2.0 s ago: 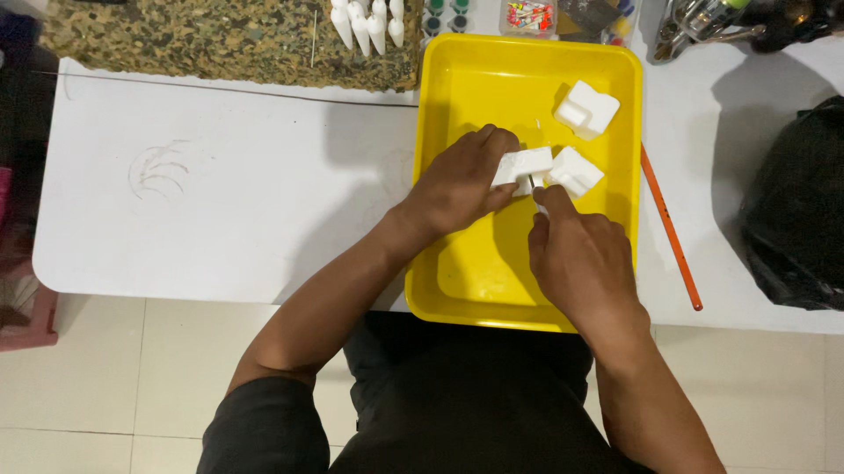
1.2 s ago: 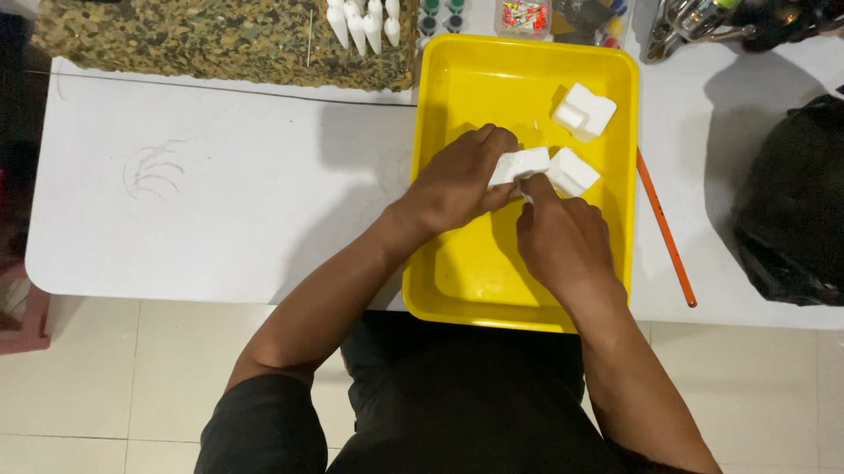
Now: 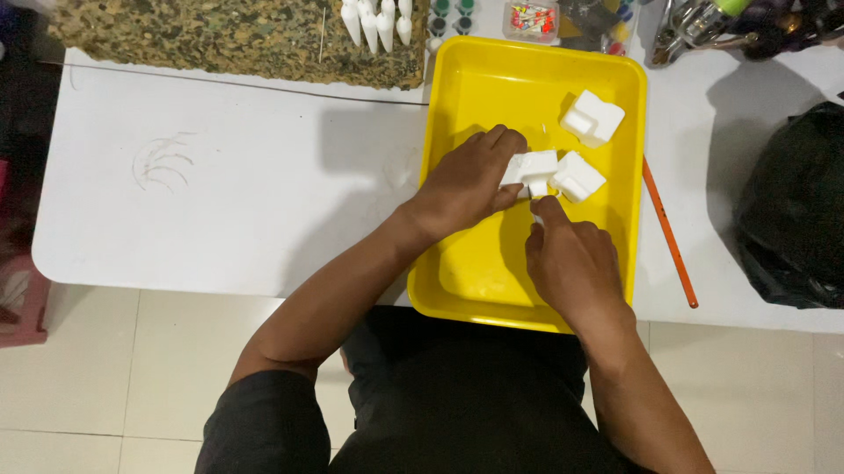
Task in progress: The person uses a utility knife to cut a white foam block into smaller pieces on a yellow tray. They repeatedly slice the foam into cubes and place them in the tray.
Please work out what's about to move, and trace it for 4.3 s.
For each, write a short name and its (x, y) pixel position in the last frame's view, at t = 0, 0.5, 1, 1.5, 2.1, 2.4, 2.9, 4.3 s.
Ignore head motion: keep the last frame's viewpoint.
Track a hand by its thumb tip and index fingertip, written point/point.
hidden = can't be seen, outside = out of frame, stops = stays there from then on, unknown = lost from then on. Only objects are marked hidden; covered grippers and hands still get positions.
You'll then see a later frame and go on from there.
white and red utility knife: (538, 217) (530, 217) (532, 219) (537, 234) (594, 224) (630, 172) (701, 134) (542, 209)
large white foam block: (526, 171) (525, 170) (525, 171) (524, 174) (528, 178) (548, 199) (522, 155) (513, 167)
small white foam piece: hidden hidden hidden hidden hidden hidden (642, 149) (599, 158)
left hand: (514, 185)/(523, 152) (513, 186)/(521, 152) (514, 184)/(519, 151) (517, 185)/(520, 152) (523, 193)/(526, 154) (551, 214)/(557, 169) (508, 142)/(511, 116) (505, 188)/(508, 147)
right hand: (541, 228)/(536, 210) (533, 229)/(531, 210) (534, 234)/(532, 217) (541, 252)/(537, 235) (608, 254)/(612, 218) (634, 188)/(603, 179) (661, 139)/(665, 159) (542, 237)/(545, 201)

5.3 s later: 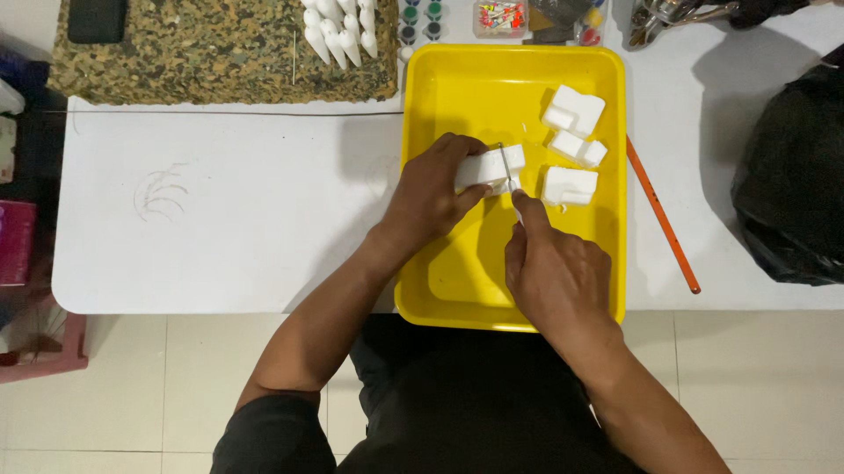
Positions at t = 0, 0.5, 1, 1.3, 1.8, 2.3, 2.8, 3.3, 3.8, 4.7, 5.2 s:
right hand: (523, 232)/(519, 201) (527, 237)/(522, 211) (522, 225)/(518, 201) (529, 235)/(526, 209) (521, 223)/(519, 204) (519, 214)/(516, 198) (523, 215)/(521, 201) (516, 204)/(512, 190) (520, 212)/(515, 197) (512, 204)/(511, 194) (515, 214)/(512, 203)

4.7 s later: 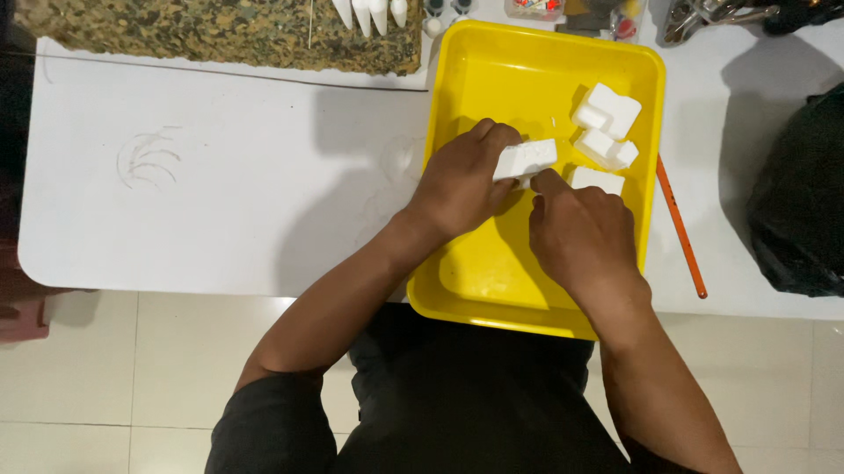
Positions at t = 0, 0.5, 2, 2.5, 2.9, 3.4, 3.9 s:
white and red utility knife: (534, 188) (532, 192) (541, 236) (646, 214) (611, 170) (634, 66) (659, 84)
large white foam block: (524, 161) (523, 165) (524, 167) (511, 173) (511, 189) (506, 169) (508, 172)
small white foam piece: hidden hidden hidden (552, 180) (577, 192) (608, 82) (558, 125)
left hand: (508, 177)/(518, 140) (509, 184)/(520, 145) (510, 184)/(518, 145) (507, 194)/(511, 152) (518, 210)/(517, 162) (498, 179)/(489, 135) (499, 197)/(497, 141)
right hand: (543, 201)/(538, 190) (543, 211)/(538, 199) (544, 252)/(542, 241) (651, 243)/(654, 215) (562, 208)/(591, 202) (595, 107)/(611, 83) (638, 108)/(644, 73)

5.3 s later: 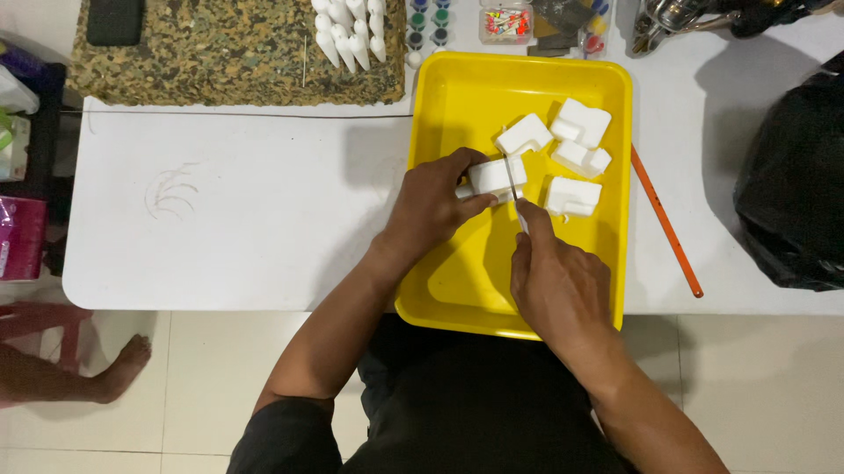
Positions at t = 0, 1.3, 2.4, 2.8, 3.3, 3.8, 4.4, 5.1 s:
white and red utility knife: (518, 211) (517, 209) (530, 212) (517, 205) (533, 208) (530, 209) (538, 214) (539, 216)
right hand: (526, 242)/(522, 208) (527, 239)/(517, 212) (540, 237)/(538, 209) (531, 227)/(528, 208) (549, 224)/(537, 207) (543, 225)/(535, 211) (547, 227)/(543, 210) (548, 226)/(545, 211)

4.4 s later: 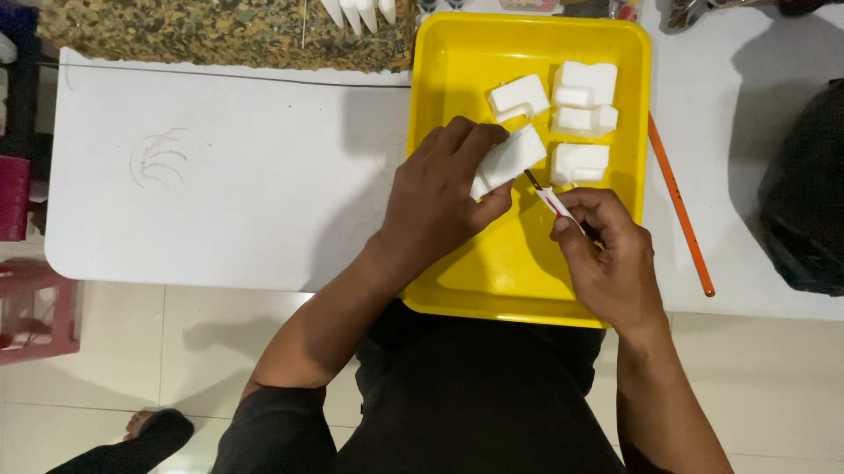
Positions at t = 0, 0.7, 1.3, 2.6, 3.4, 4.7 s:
white and red utility knife: (554, 204) (555, 206) (552, 207) (546, 207) (554, 211) (566, 218)
large white foam block: (509, 161) (512, 164) (515, 175) (520, 181) (529, 180) (548, 191)
left hand: (508, 177)/(499, 137) (507, 179)/(501, 143) (517, 187)/(512, 154) (526, 189)/(509, 171) (520, 192)/(518, 167) (537, 214)/(528, 191)
right hand: (563, 219)/(560, 200) (563, 217)/(562, 201) (562, 217)/(557, 204) (554, 218)/(553, 209) (565, 226)/(561, 213) (576, 236)/(571, 225)

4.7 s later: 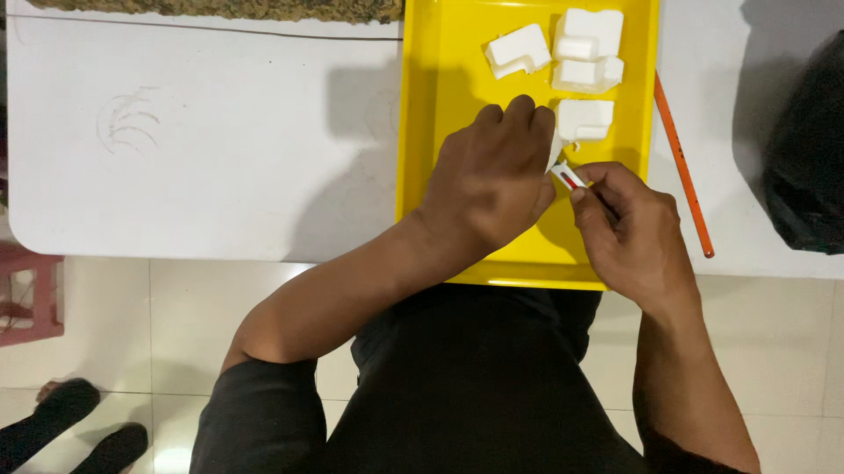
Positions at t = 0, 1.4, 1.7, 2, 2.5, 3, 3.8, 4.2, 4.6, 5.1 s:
white and red utility knife: (568, 178) (559, 169) (553, 168) (550, 165) (535, 169) (540, 160) (629, 156) (579, 137) (546, 106) (470, 21)
large white foam block: (551, 147) (540, 134) (535, 128) (532, 129) (512, 139) (506, 142) (504, 120) stops
red knife end cap: hidden hidden hidden hidden hidden hidden hidden (592, 236) (556, 202) (527, 231)
left hand: (538, 174)/(530, 147) (537, 150)/(521, 119) (526, 140)/(512, 115) (530, 137)/(511, 116) (514, 157)/(490, 129) (511, 157)/(487, 130) (514, 160)/(487, 88) (578, 162)/(584, 151) (544, 111)/(566, 118) (473, 50)/(511, 50)
right hand: (579, 196)/(574, 185) (567, 183)/(568, 178) (558, 183)/(561, 178) (556, 182)/(559, 177) (547, 192)/(547, 183) (553, 180)/(559, 180) (637, 178)/(628, 170) (583, 176)/(583, 141) (563, 194)/(537, 214) (542, 222)/(515, 259)

